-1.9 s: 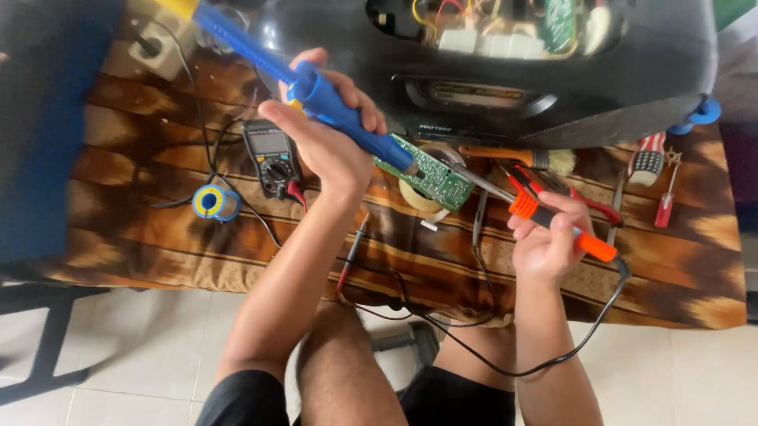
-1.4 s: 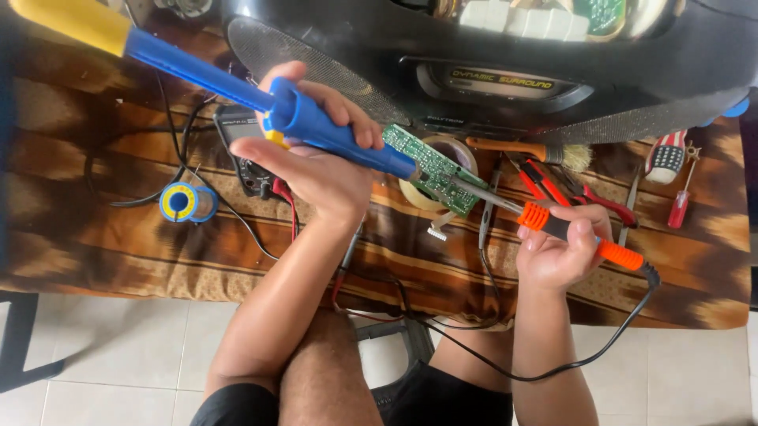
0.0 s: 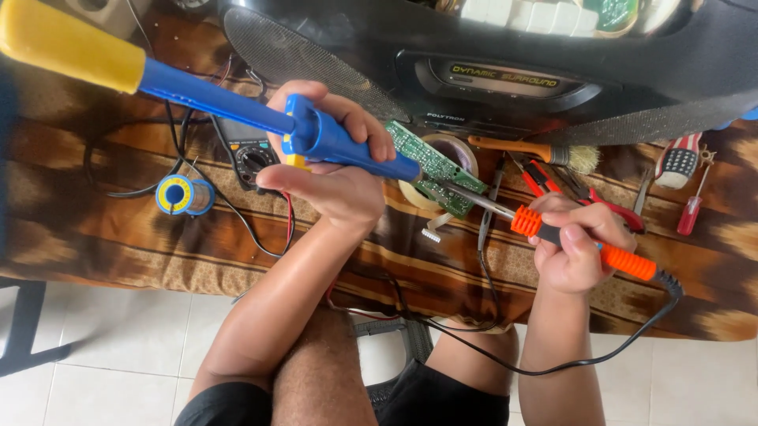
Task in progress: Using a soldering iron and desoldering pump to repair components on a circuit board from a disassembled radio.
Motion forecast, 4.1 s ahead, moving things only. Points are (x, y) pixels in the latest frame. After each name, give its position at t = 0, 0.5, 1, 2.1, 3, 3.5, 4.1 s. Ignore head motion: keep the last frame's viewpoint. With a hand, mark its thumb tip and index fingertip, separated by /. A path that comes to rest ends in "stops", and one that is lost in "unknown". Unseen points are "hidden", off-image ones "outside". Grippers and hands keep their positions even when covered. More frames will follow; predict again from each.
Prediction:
blue and yellow desoldering pump: (306, 129) (306, 127) (297, 118) (131, 201) (51, 181) (53, 157) (53, 157)
orange soldering iron: (540, 227) (538, 229) (540, 227) (579, 224) (723, 334) (707, 302) (714, 325)
black plastic stool: (388, 359) (388, 359) (388, 359) (388, 359) (388, 359) (388, 359) (367, 371)
left hand: (263, 187)/(321, 96) (260, 184)/(319, 96) (252, 168)/(314, 85) (5, 264)/(138, 172) (85, 291)/outside unknown
right hand: (569, 229)/(552, 225) (564, 229)/(550, 226) (567, 230)/(549, 225) (628, 231)/(597, 229) (682, 323)/(720, 317) (627, 294)/(703, 288) (637, 313)/(717, 311)

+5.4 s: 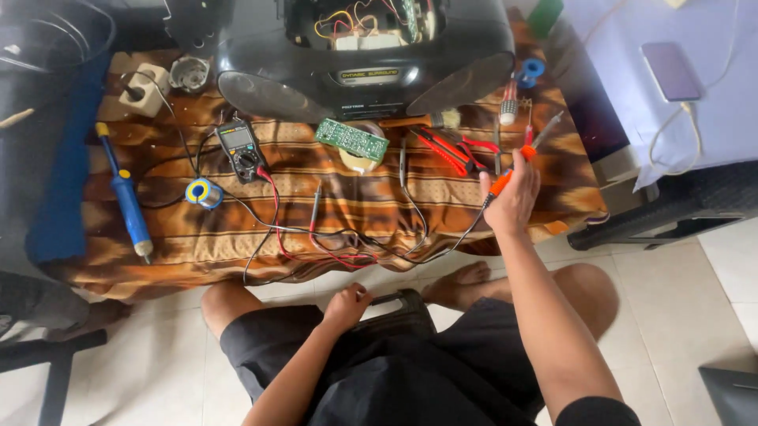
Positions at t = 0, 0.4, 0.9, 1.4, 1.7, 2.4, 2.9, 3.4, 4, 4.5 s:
orange soldering iron: (521, 160) (531, 142) (549, 34) (513, 33) (403, 41) (360, 82) (372, 80) (384, 65) (425, 111) (418, 115)
blue spool of solder wire: (205, 193) (205, 193) (205, 193) (210, 187) (250, 128) (347, 136) (326, 141) (333, 147) (286, 154) (304, 142)
left hand: (371, 299)/(363, 296) (338, 331)/(331, 319) (187, 206)/(164, 186) (215, 190)/(192, 186) (258, 129)/(249, 132) (349, 117)/(357, 128) (332, 125)/(352, 122) (348, 150)/(362, 137) (304, 140)/(311, 143) (316, 139)/(321, 143)
right hand: (482, 175)/(515, 153) (491, 155)/(524, 132) (514, 57)/(540, 25) (502, 46)/(511, 27) (394, 69)/(398, 46) (351, 101)/(346, 91) (368, 89)/(359, 89) (379, 75)/(371, 79) (439, 100)/(429, 100) (427, 101)/(422, 111)

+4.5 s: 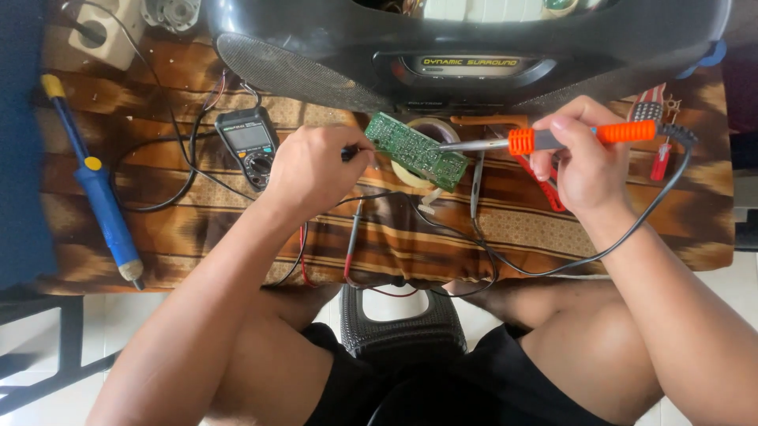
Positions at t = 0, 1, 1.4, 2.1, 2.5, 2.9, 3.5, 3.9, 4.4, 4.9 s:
right hand: (557, 123)/(541, 135) (542, 126)/(527, 137) (541, 126)/(524, 130) (540, 127)/(523, 130) (540, 125)/(522, 130) (541, 124)/(524, 129) (541, 123)/(523, 128) (540, 125)/(522, 130) (537, 131)/(521, 134) (537, 132)/(519, 138)

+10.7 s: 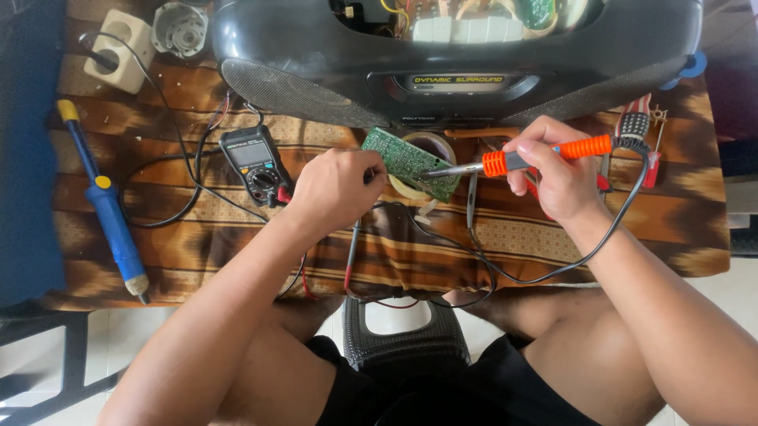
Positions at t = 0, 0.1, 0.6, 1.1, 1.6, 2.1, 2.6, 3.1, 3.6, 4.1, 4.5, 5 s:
orange soldering iron: (506, 162) (506, 162) (506, 162) (506, 163) (508, 162) (506, 163) (507, 164) (500, 212) (490, 232) stops
right hand: (522, 146)/(506, 152) (522, 146)/(506, 152) (522, 146)/(506, 152) (521, 148)/(506, 152) (523, 146)/(507, 152) (522, 146)/(506, 153) (520, 149)/(505, 154) (511, 220)/(502, 205) (496, 252)/(490, 234) stops

